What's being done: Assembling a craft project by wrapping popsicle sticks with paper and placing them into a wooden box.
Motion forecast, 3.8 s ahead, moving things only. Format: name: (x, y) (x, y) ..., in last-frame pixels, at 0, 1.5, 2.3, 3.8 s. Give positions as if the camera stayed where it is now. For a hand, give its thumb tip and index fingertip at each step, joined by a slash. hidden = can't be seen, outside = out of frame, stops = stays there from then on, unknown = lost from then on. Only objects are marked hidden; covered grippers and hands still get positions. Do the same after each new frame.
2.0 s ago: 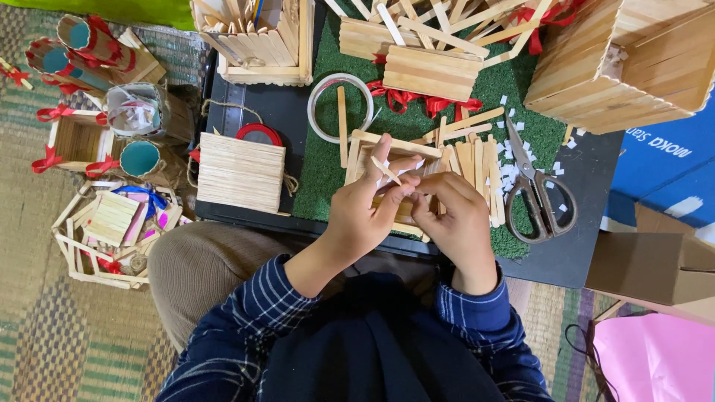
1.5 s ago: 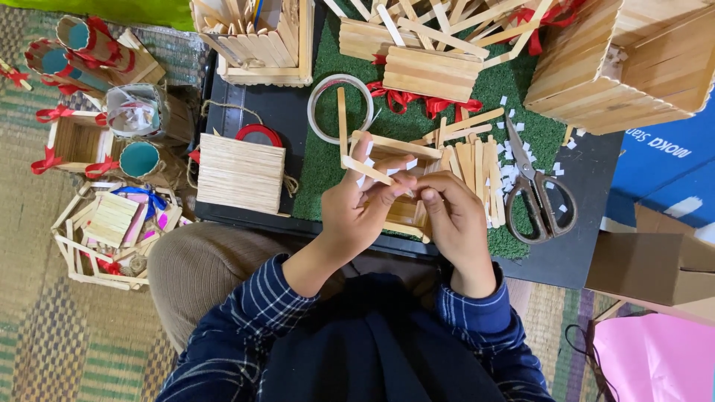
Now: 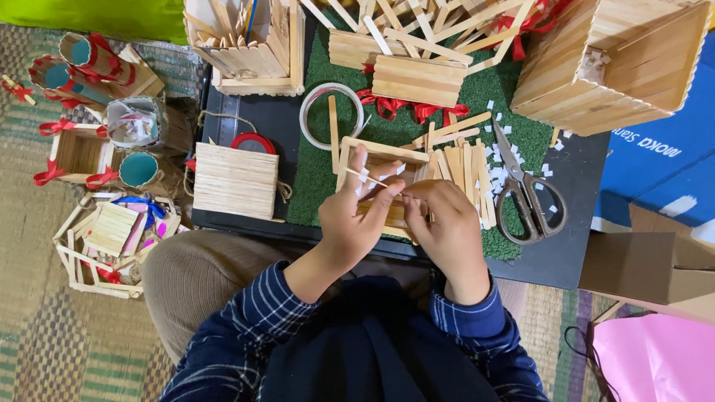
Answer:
single popsicle stick: (372, 181) (377, 180) (402, 183) (373, 168)
left hand: (395, 186)/(355, 139) (397, 189)/(362, 139) (406, 194)/(374, 126) (393, 168)/(342, 112)
right hand: (412, 194)/(404, 194) (415, 195)/(408, 196) (491, 168)/(500, 154) (420, 173)/(419, 166)

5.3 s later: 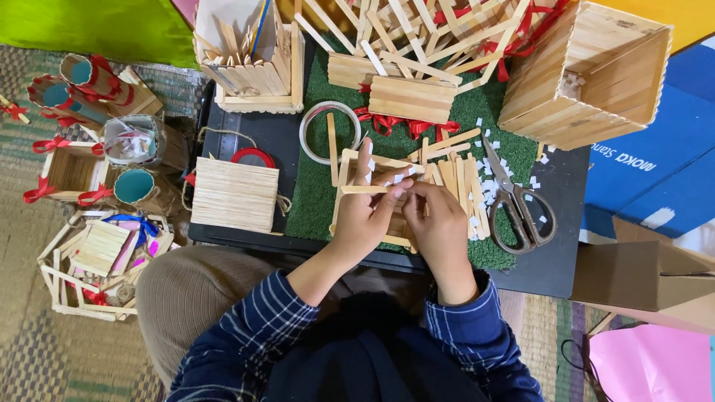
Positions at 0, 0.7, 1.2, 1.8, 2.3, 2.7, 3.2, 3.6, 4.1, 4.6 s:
single popsicle stick: (373, 190) (375, 190) (372, 194) (373, 193) (413, 206) (444, 170) (339, 188) (344, 197) stops
left hand: (398, 190)/(362, 138) (398, 191)/(361, 139) (395, 191)/(357, 139) (402, 197)/(368, 133) (422, 233)/(392, 162) (317, 146)/(292, 98) (338, 180)/(295, 108) (345, 184)/(311, 112) (342, 191)/(310, 109) (343, 191)/(316, 113)
right hand: (416, 196)/(409, 191) (415, 195)/(408, 191) (422, 196)/(415, 194) (475, 173)/(481, 163) (425, 244)/(426, 235) (441, 214)/(450, 212) (336, 221)/(349, 216) (364, 204)/(365, 200) (364, 214)/(361, 194) (358, 226)/(348, 216)

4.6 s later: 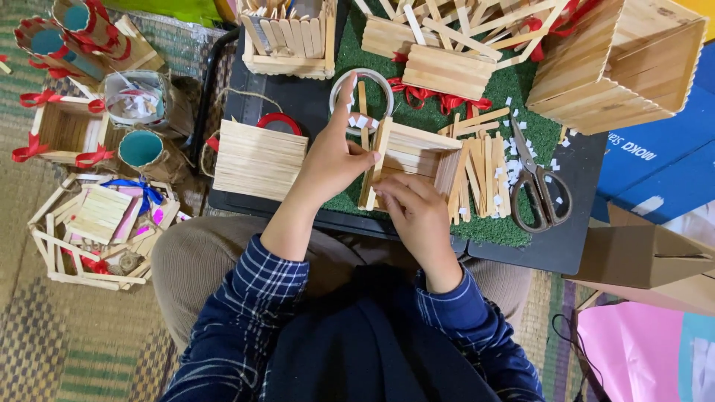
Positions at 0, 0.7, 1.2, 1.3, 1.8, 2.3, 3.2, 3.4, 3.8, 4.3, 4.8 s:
single popsicle stick: (379, 163) (378, 164) (377, 165) (377, 165) (378, 164) (374, 165) (366, 152) stops
bunch of popsicle sticks: hidden hidden hidden hidden hidden (481, 173) (493, 162) (495, 154) (503, 151) (551, 109) (538, 107)
left hand: (372, 160)/(352, 74) (373, 160)/(348, 73) (373, 160)/(352, 74) (375, 160)/(352, 75) (379, 153)/(348, 70) (379, 131)/(361, 70) (384, 125)/(372, 70) (381, 122)/(373, 67) (386, 118)/(370, 64) (427, 112)/(408, 45) (411, 101)/(407, 46)
right hand: (386, 197)/(378, 186) (388, 197)/(383, 186) (388, 199)/(379, 187) (389, 199)/(380, 188) (374, 207)/(377, 192) (373, 203)/(375, 200) (487, 171)/(501, 155) (477, 170)/(493, 154) (498, 163)/(508, 155) (545, 122)/(536, 119) (533, 122)/(525, 106)

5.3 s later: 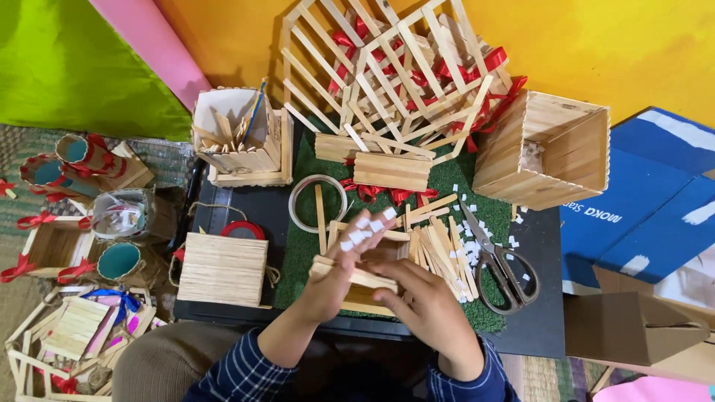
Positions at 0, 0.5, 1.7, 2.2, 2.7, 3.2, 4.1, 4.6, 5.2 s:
bunch of popsicle sticks: (355, 275) (359, 271) (361, 266) (358, 265) (361, 266) (364, 267) (369, 265) (373, 261) (373, 259)
left hand: (351, 251)/(368, 211) (381, 265)/(375, 208) (386, 266)/(384, 204) (385, 264)/(377, 200) (383, 269)/(384, 201) (385, 266)/(386, 199) (387, 268)/(397, 200) (387, 260)/(397, 194) (388, 259)/(396, 191)
right hand: (373, 298)/(371, 269) (431, 246)/(428, 235) (410, 237)/(403, 237) (401, 234)/(396, 233) (407, 239)/(401, 240) (406, 234)/(403, 234) (588, 149)/(580, 154) (579, 125)/(582, 139) (581, 141)/(568, 114)

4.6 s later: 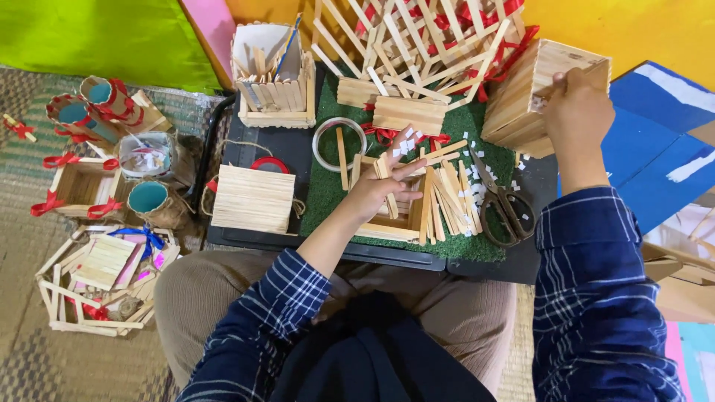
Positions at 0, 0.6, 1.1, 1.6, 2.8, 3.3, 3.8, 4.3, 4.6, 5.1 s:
bunch of popsicle sticks: (387, 186) (387, 185) (387, 186) (389, 190) (369, 180) (370, 175) (367, 179) (365, 179) (358, 178) (360, 190)
left hand: (398, 189)/(409, 129) (399, 188)/(408, 126) (398, 190)/(409, 127) (403, 198)/(417, 134) (369, 157)/(351, 110) (385, 175)/(356, 124) (384, 178)/(361, 134) (382, 174)/(356, 138) (366, 171)/(334, 141) (373, 184)/(345, 148)
right hand: (564, 77)/(567, 90) (566, 88)/(556, 62) (568, 71)/(571, 75) (438, 147)/(435, 141) (400, 198)/(428, 165) (407, 175)/(445, 140) (410, 176)/(429, 148) (412, 183)/(433, 152) (426, 177)/(424, 179) (411, 187)/(413, 190)

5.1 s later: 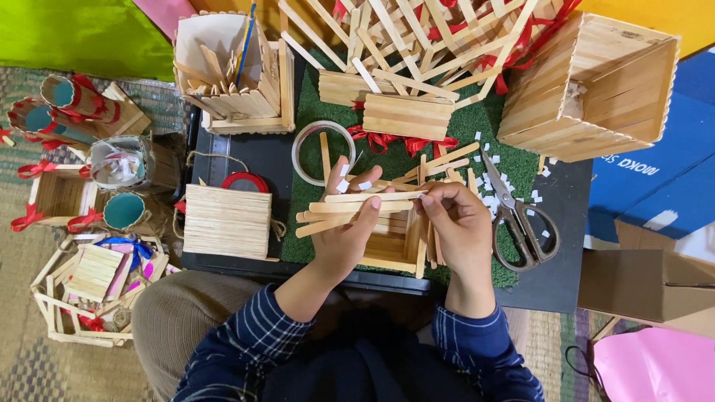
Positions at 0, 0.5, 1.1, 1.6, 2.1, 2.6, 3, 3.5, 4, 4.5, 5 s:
bunch of popsicle sticks: (361, 208) (359, 206) (358, 180) (359, 179) (359, 182) (352, 173) (341, 198) (423, 219) (437, 233) (434, 244) (435, 251)
left hand: (377, 203)/(341, 156) (376, 201)/(341, 153) (370, 173)/(337, 129) (370, 177)/(335, 131) (368, 177)/(334, 133) (364, 170)/(336, 134) (364, 194)/(362, 166) (428, 233)/(451, 195) (429, 230)/(406, 184) (419, 252)/(407, 196) (411, 255)/(412, 211)
right hand: (427, 201)/(429, 205) (420, 194)/(424, 200) (415, 185)/(422, 190) (424, 185)/(437, 184) (421, 191)/(428, 188) (408, 195)/(419, 183) (431, 207)/(425, 195) (441, 204)/(438, 207) (458, 209)/(460, 216) (461, 226)/(462, 233) (468, 237)/(469, 243)

